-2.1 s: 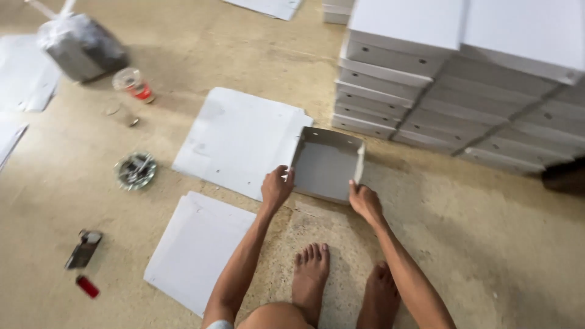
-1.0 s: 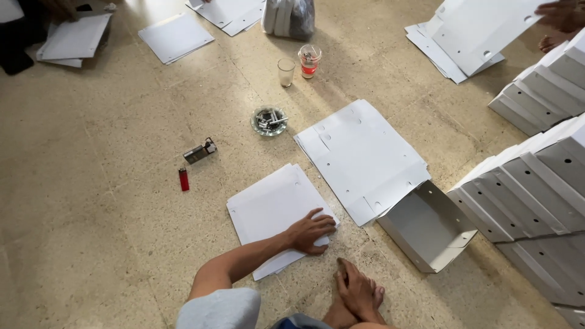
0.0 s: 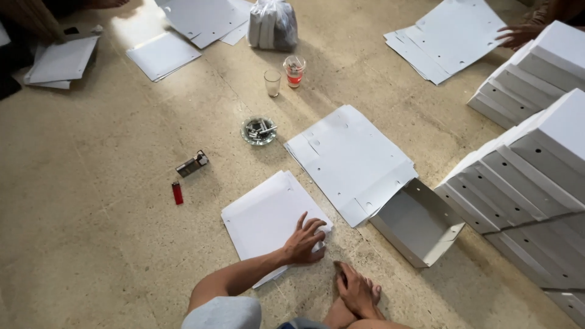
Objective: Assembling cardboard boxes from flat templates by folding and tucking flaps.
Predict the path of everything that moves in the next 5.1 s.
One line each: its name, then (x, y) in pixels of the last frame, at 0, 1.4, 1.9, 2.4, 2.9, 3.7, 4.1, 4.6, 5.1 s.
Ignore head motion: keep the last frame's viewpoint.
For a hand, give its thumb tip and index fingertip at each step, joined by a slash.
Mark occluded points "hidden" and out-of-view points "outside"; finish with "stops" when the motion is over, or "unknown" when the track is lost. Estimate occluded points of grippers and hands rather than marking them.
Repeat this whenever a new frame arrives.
open grey cardboard box: (417, 223) (417, 223) (417, 223) (417, 223) (417, 223) (456, 214) (431, 193) (403, 190) (403, 190)
square cardboard lid template: (271, 224) (255, 215) (208, 171) (372, 237) (453, 272) (508, 321) (487, 309) (477, 295) (461, 288)
left hand: (322, 249)/(321, 240) (283, 216)/(279, 220) (174, 170)/(178, 175) (338, 194)/(340, 193) (412, 229)/(409, 228) (421, 239)/(439, 247) (408, 223)/(429, 231) (453, 253)/(466, 242) (450, 235)/(454, 230)
right hand: (339, 277)/(336, 264) (338, 274)/(337, 263) (339, 273)/(338, 261) (407, 257)/(405, 254) (487, 300)/(483, 290) outside outside outside (525, 302)/(526, 296)

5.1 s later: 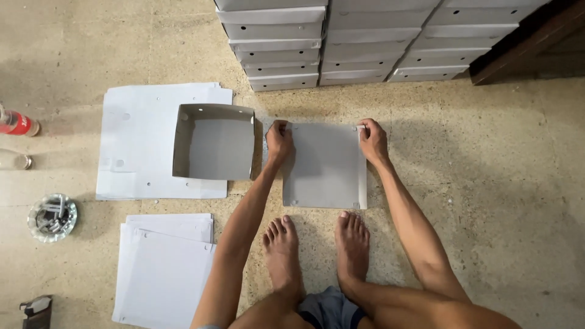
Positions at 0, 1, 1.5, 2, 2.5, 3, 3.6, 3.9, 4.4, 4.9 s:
square cardboard lid template: (324, 165) (320, 171) (322, 173) (323, 175) (321, 176) (319, 180) stops
left hand: (289, 132)/(288, 124) (278, 135)/(282, 132) (280, 133)/(282, 134) (283, 147)/(288, 145) (282, 159)/(285, 148) (277, 144)/(279, 149) (290, 152)/(293, 149) (286, 158)/(293, 148) (321, 165)/(322, 146) (305, 167)/(295, 145)
right hand: (362, 130)/(359, 124) (356, 138)/(355, 135) (359, 138)/(354, 136) (360, 144)/(355, 140) (346, 161)/(351, 144) (352, 143)/(356, 155) (354, 145)/(346, 139) (353, 153)/(344, 141) (327, 161)/(329, 145) (334, 160)/(340, 142)

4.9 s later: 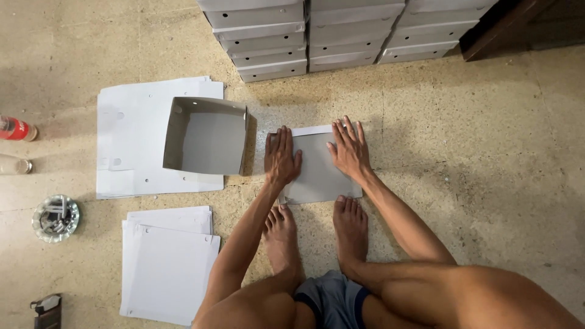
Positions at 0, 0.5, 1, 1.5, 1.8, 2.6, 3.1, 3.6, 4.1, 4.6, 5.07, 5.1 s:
square cardboard lid template: (317, 164) (317, 165) (313, 161) (317, 158) (319, 157) (327, 145) (322, 140) (323, 155) (325, 159) (323, 166) (328, 166) (328, 165)
left hand: (299, 151)/(289, 130) (310, 150)/(307, 130) (294, 149)/(294, 138) (291, 146)/(290, 136) (287, 148)/(286, 138) (300, 138)/(297, 123) (302, 174)/(296, 171) (287, 132)/(288, 129) (275, 140)/(277, 131) (283, 148)/(289, 136) (310, 161)/(303, 138) (310, 161)/(302, 139)
right hand: (328, 142)/(333, 124) (318, 144)/(320, 128) (330, 144)/(330, 129) (343, 148)/(349, 130) (352, 174)/(369, 160) (381, 130)/(389, 126) (363, 133)/(361, 123) (355, 141)/(360, 132) (337, 110)/(332, 111) (336, 124)/(331, 120) (313, 147)/(311, 130) (314, 146)/(313, 129)

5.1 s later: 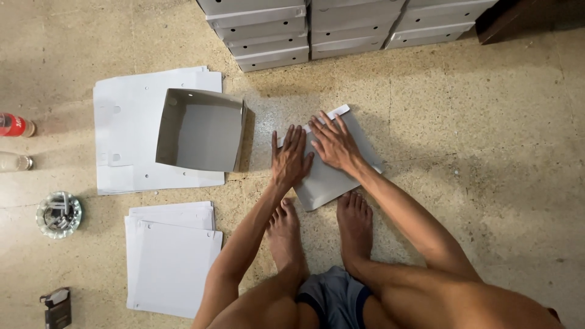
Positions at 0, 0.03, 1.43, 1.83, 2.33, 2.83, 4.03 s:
square cardboard lid template: (329, 159) (329, 158) (324, 145) stops
left hand: (310, 154)/(303, 130) (310, 153)/(302, 131) (275, 123)/(269, 120) (272, 121)/(267, 114) (275, 116)/(269, 109) (276, 116)/(280, 110) (283, 121)/(286, 110)
right hand: (313, 139)/(311, 121) (315, 138)/(313, 120) (345, 96)/(350, 97) (346, 93)/(353, 93) (344, 99)/(350, 97) (345, 97)/(353, 93) (358, 105)/(356, 97)

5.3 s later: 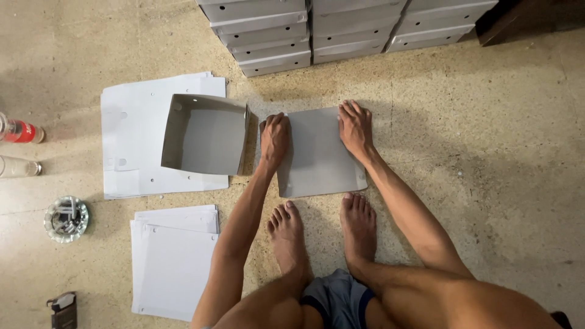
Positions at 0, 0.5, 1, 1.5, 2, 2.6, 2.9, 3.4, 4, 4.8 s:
square cardboard lid template: (319, 152) (317, 154) (320, 154) (319, 155) (319, 155) (324, 146) (320, 148) (324, 151) (335, 149) (331, 151)
left hand: (285, 125)/(288, 119) (281, 119)/(283, 116) (288, 138)/(293, 122) (298, 140)/(305, 119) (292, 142)/(289, 123) (305, 113)/(303, 108) (285, 120)/(289, 110) (281, 131)/(279, 125) (297, 113)/(301, 105) (288, 116)/(290, 111)
right hand: (337, 116)/(338, 107) (342, 113)/(343, 112) (341, 131)/(340, 116) (326, 135)/(328, 116) (335, 130)/(340, 114) (344, 107)/(339, 100) (350, 110)/(346, 99) (362, 142)/(367, 132) (344, 110)/(338, 106) (367, 114)/(365, 111)

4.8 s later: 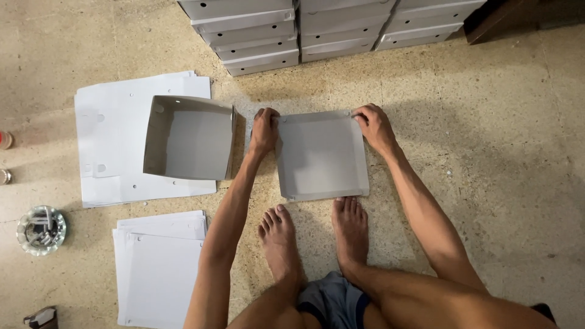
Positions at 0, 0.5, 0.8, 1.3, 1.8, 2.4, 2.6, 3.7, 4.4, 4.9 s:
square cardboard lid template: (321, 155) (319, 159) (318, 161) (318, 163) (318, 166) (321, 165) (322, 170) (310, 157) (309, 153) (307, 139)
left hand: (275, 120)/(277, 114) (275, 137)/(278, 138) (276, 133)/(275, 126) (285, 138)/(288, 128) (313, 154)/(317, 132) (299, 149)/(297, 131) (286, 137)/(285, 121) (265, 119)/(269, 119) (275, 115)/(277, 114) (313, 85)/(316, 86)
right hand: (357, 117)/(354, 114) (350, 134)/(353, 123) (350, 130)/(348, 117) (351, 135)/(344, 124) (316, 148)/(318, 131) (337, 142)/(338, 125) (341, 135)/(344, 117) (341, 120)/(337, 119) (341, 119)/(337, 118) (358, 142)/(354, 140)

